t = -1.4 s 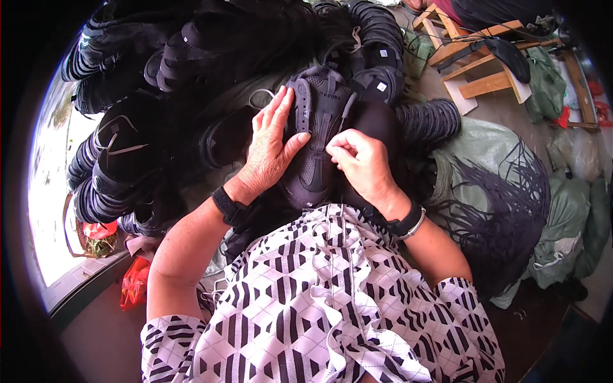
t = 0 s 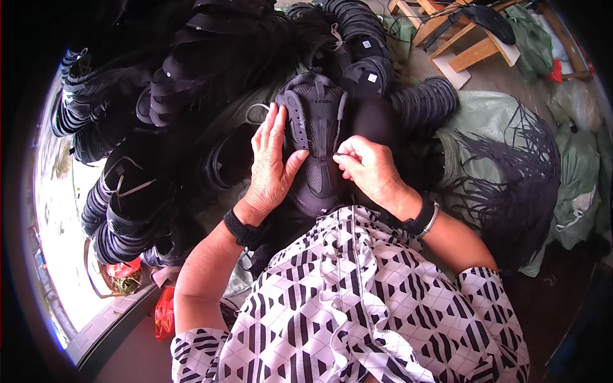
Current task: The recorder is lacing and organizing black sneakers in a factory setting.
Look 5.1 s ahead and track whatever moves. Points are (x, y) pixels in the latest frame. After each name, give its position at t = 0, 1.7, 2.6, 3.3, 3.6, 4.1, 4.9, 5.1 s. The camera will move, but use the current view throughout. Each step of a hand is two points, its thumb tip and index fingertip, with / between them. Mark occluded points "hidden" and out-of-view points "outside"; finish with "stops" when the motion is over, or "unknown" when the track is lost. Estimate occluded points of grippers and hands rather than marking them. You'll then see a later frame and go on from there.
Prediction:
black sneaker upper: (315, 142) (303, 144) (303, 144) (303, 148) (305, 149) (305, 138) stops
black flat shoelace: (331, 157) (321, 153) (305, 158) (331, 157) stops
left hand: (310, 154)/(283, 109) (73, 239)/(71, 241) (133, 179)/(142, 170) (324, 146)/(321, 139) (324, 149)/(322, 141) (325, 151)/(319, 148) (319, 158)/(321, 150) (320, 162)/(323, 153)
right hand: (336, 156)/(342, 155) (555, 168)/(553, 159) (463, 145)/(456, 133) (341, 154)/(344, 151) (340, 158)/(342, 155) (340, 155)/(344, 155) (332, 158)/(329, 164) (334, 158)/(338, 154)

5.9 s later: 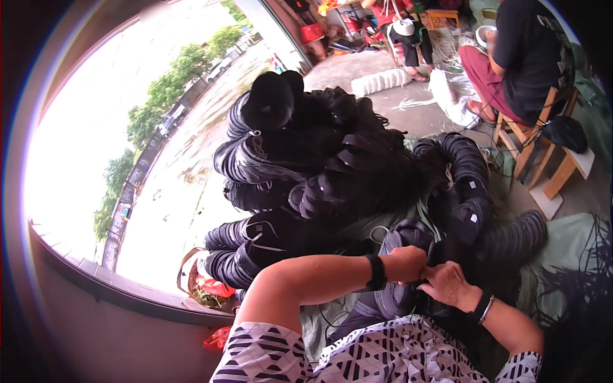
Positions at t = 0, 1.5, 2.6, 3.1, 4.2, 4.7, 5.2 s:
black flat shoelace: (421, 282) (440, 276) (409, 275) (401, 273) (397, 269) (399, 271) (391, 267)
left hand: (417, 275)/(411, 276) (389, 254)/(393, 243) (395, 279)/(394, 283) (395, 275)/(393, 280) (389, 278)/(395, 259) (393, 283)/(390, 274) (393, 283)/(389, 273)
right hand: (421, 288)/(423, 276) (584, 233)/(582, 235) (431, 269)/(428, 272) (407, 260)/(404, 268) (402, 279)/(402, 280) (400, 278)/(401, 281) (402, 276)/(403, 273)

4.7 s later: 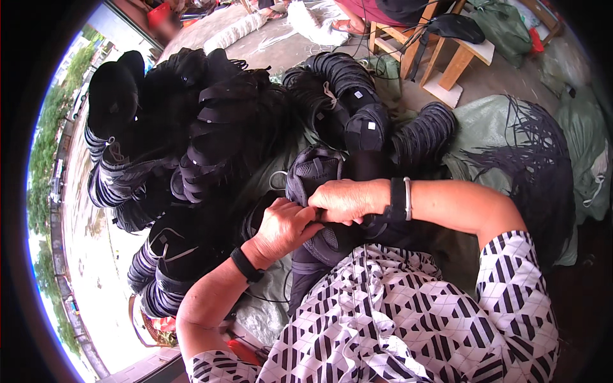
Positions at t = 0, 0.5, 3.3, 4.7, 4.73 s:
black flat shoelace: (317, 213) (306, 212) (389, 142) (348, 194) (348, 194)
left hand: (318, 229)/(310, 221) (318, 228)/(308, 220) (363, 171)/(370, 176) (334, 224)/(336, 209) (337, 224)/(340, 207)

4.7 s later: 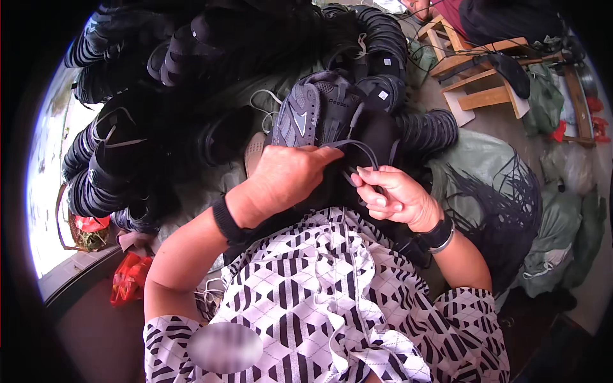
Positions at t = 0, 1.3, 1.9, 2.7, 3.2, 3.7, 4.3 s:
black flat shoelace: (352, 145) (346, 82) (420, 93) (359, 147) (304, 147) (303, 148) (314, 150)
left hand: (324, 171)/(336, 154) (313, 187)/(290, 154) (307, 176)/(285, 147) (318, 132)/(323, 131) (78, 137)/(77, 134) (116, 106)/(123, 108) (283, 158)/(277, 165)
right hand: (363, 169)/(359, 185) (379, 4)/(379, 21) (451, 29)/(438, 78) (433, 166)/(455, 157) (454, 189)/(454, 197) (431, 147)/(423, 148) (368, 129)/(364, 122)

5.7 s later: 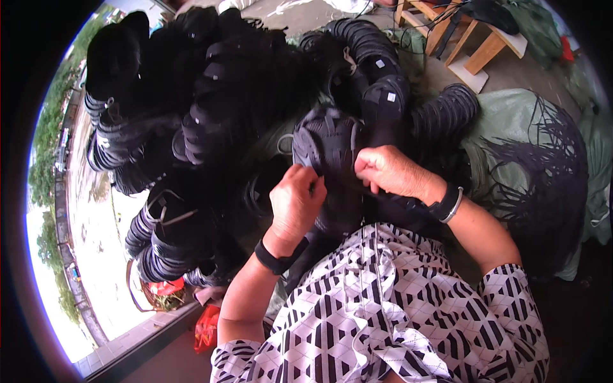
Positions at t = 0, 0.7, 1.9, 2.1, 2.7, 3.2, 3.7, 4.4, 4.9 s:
black flat shoelace: (335, 178) (320, 188) (353, 156) (362, 157) (333, 165) (311, 167) (333, 177) (337, 175) (343, 169)
left hand: (321, 178)/(314, 184) (304, 190)/(300, 177) (347, 160)/(345, 157) (352, 173)/(346, 172) (321, 154)/(319, 149) (192, 149)/(195, 145) (160, 193)/(155, 179) (315, 175)/(317, 170) (314, 181)/(306, 178)
right hand: (361, 173)/(362, 176) (350, 181)/(344, 174) (362, 177)/(362, 173) (364, 177)/(367, 173) (352, 195)/(337, 175) (403, 141)/(400, 148) (520, 109)/(514, 107) (364, 155)/(367, 163) (408, 108)/(402, 110)

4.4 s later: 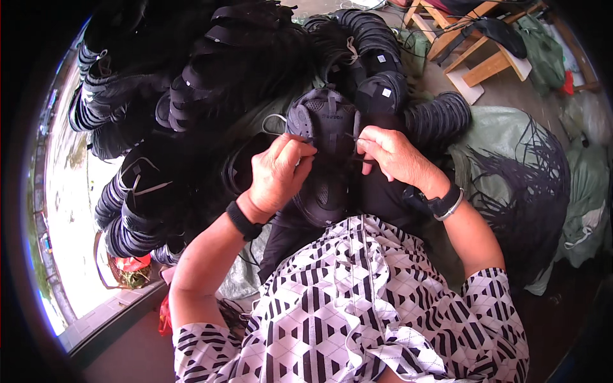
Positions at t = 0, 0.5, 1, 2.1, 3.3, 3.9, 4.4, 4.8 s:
black flat shoelace: (330, 158) (336, 154) (334, 159) (316, 153) (325, 160) (328, 162) (334, 161) (331, 156)
left hand: (308, 155)/(312, 150) (303, 163)/(297, 158) (292, 157)/(281, 154) (192, 121)/(199, 114) (296, 160)/(296, 177) (302, 155)/(304, 167) (311, 154)/(306, 150) (307, 161)/(303, 148)
right hand: (361, 142)/(362, 150) (411, 104)/(404, 105) (357, 183)/(356, 187) (358, 166)/(367, 166) (354, 152)/(358, 150) (354, 157)/(356, 159) (364, 149)/(364, 143) (355, 154)/(356, 152)

